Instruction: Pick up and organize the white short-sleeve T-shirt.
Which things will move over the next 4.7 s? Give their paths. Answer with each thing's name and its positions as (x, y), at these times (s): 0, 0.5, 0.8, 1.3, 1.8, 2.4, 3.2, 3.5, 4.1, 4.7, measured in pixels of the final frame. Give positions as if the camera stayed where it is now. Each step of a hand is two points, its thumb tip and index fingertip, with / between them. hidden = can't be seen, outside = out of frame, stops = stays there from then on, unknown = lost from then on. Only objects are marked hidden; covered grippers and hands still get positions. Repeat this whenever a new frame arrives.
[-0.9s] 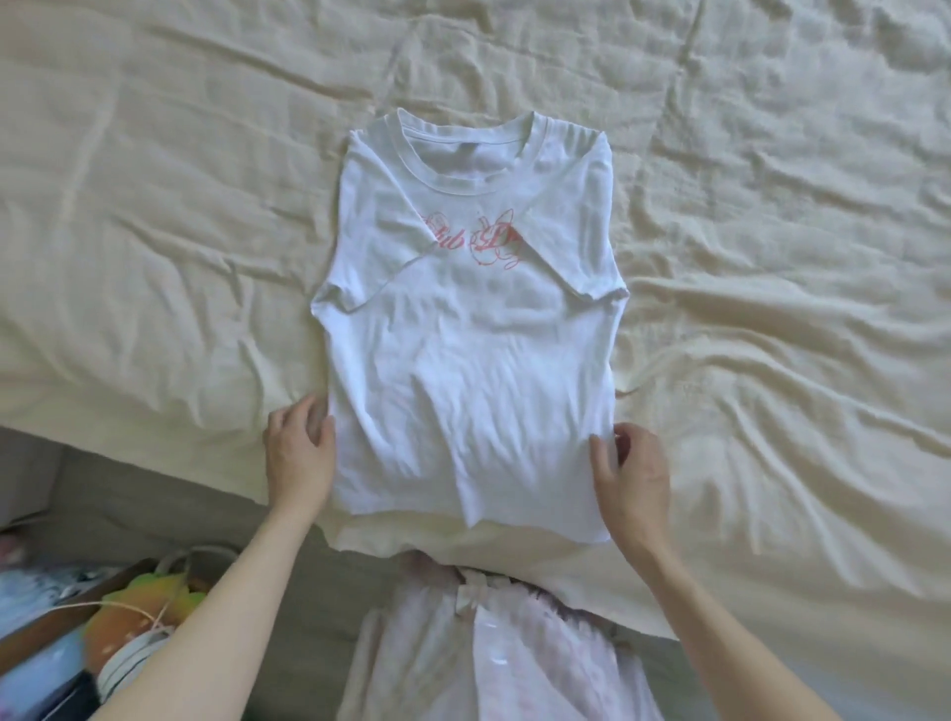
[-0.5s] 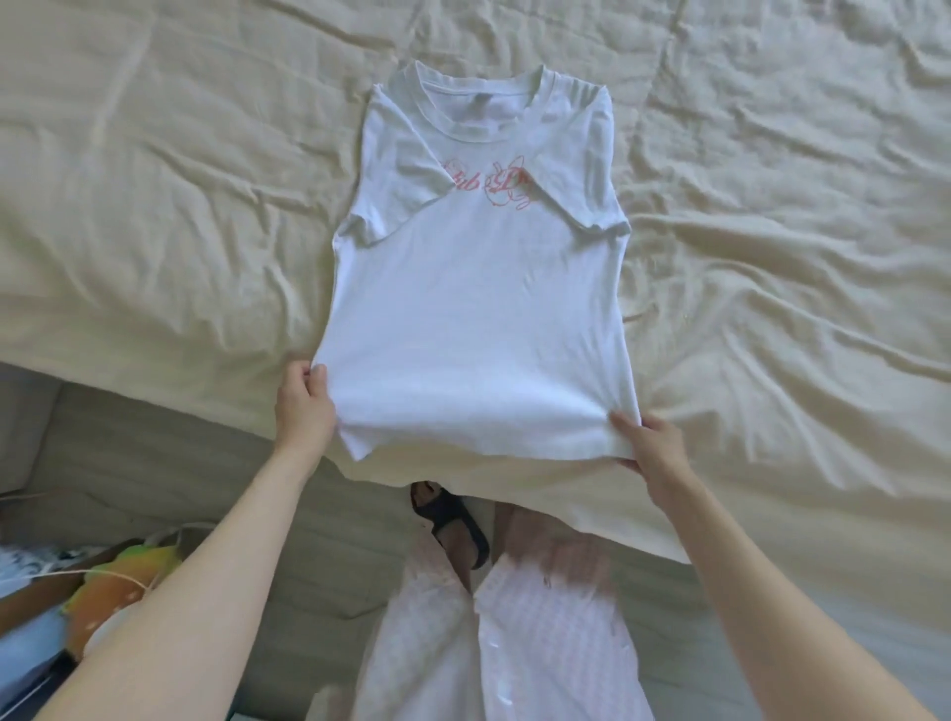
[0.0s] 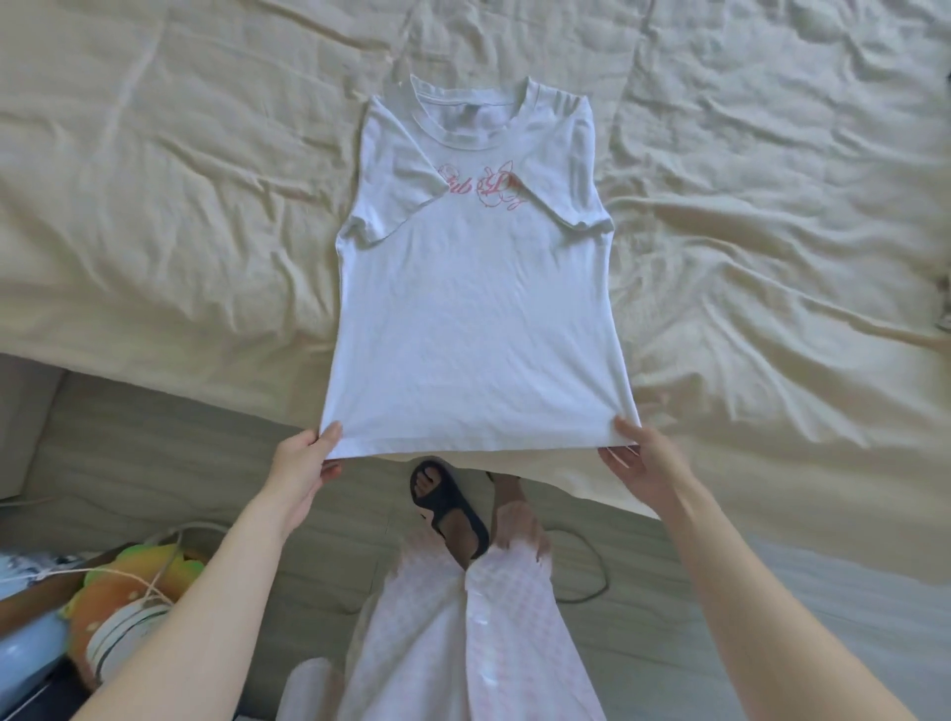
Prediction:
white short-sleeve T-shirt: (477, 275) (473, 290) (477, 231) (477, 191) (471, 214) (477, 192) (536, 186) (541, 187) (546, 197) (553, 243)
left hand: (338, 425)/(343, 430) (314, 418)/(318, 417) (297, 275)/(298, 279) (326, 96)/(329, 94) (349, 215)/(325, 217) (356, 211)/(354, 219) (514, 271)/(525, 239) (485, 305)/(508, 263) (483, 257)/(500, 250) (505, 225)/(514, 228)
right hand: (610, 421)/(610, 421) (628, 419)/(626, 418) (659, 292)/(658, 300) (632, 116)/(621, 124) (602, 171)/(607, 169) (481, 280)/(473, 243) (576, 221)/(572, 237) (602, 232)/(597, 230) (594, 254)/(593, 261) (627, 249)/(627, 258)

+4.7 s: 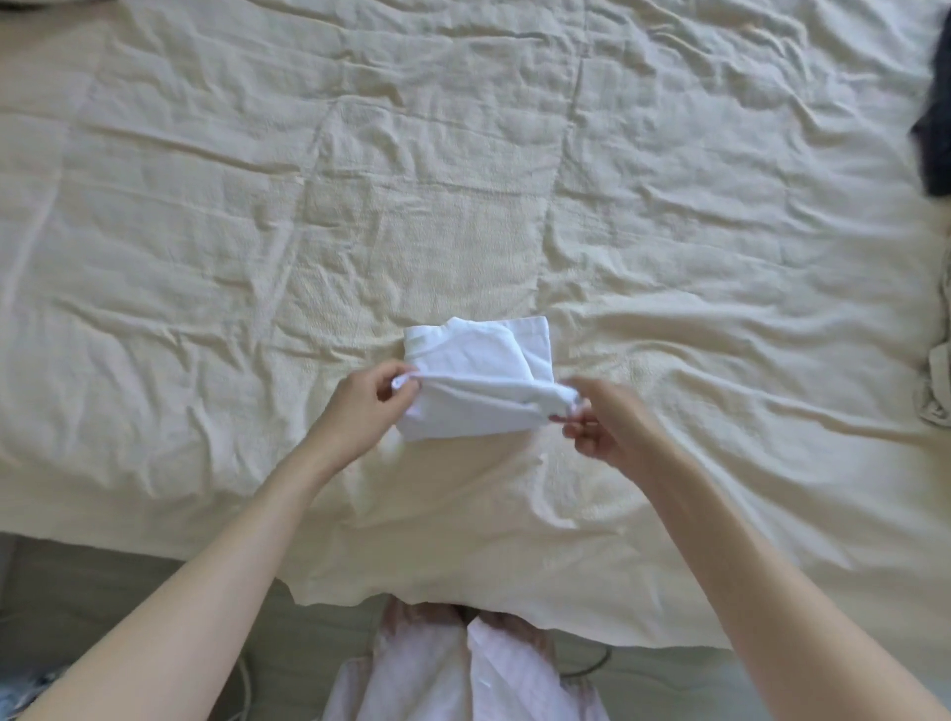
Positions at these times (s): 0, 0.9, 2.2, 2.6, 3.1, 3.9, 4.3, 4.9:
white short-sleeve T-shirt: (478, 381) (475, 366) (592, 657) outside outside outside outside outside
left hand: (416, 381)/(427, 382) (422, 369)/(428, 340) (494, 588)/(506, 577) outside outside outside outside outside
right hand: (555, 391)/(556, 399) (521, 353)/(520, 340) (704, 710)/(684, 662) outside outside outside outside outside

